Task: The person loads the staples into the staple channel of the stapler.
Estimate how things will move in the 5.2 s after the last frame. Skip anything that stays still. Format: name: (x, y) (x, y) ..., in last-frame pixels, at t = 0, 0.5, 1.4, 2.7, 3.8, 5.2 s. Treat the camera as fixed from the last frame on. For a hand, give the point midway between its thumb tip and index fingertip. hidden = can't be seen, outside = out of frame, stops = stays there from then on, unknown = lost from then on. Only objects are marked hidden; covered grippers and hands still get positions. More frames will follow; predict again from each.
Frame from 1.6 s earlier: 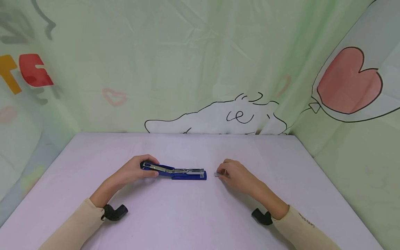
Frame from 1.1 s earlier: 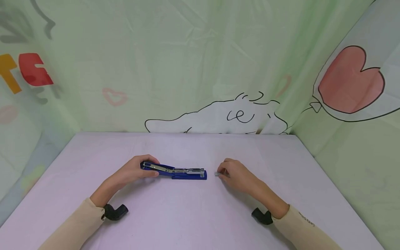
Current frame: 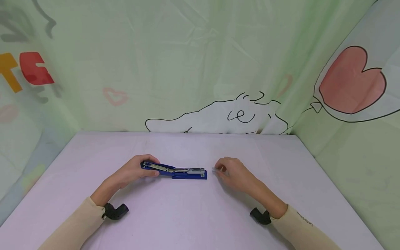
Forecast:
strip of silver staples: (217, 169) (213, 169) (208, 168) (203, 169) stops
right hand: (225, 171) (221, 170) (215, 169) (211, 170) stops

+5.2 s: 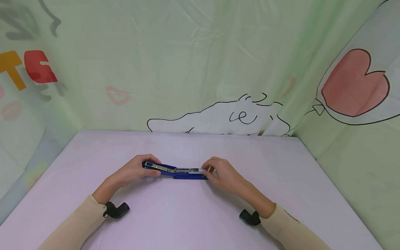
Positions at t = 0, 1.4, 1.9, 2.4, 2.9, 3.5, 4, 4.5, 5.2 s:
left hand: (171, 169) (170, 169) (169, 169) (169, 169) (171, 166) (174, 165) (177, 163) (180, 162) (182, 163)

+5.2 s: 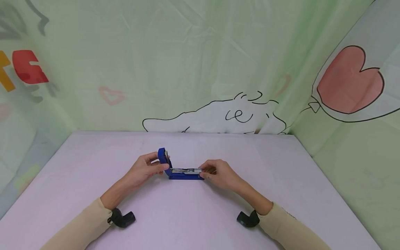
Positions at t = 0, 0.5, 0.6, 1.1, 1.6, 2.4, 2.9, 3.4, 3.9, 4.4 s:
blue stapler: (178, 171) (179, 171) (179, 171) (180, 170) (181, 170) (183, 170) (184, 170) stops
left hand: (178, 163) (178, 163) (179, 163) (182, 163) (183, 163) (187, 163) (189, 164) (191, 164) stops

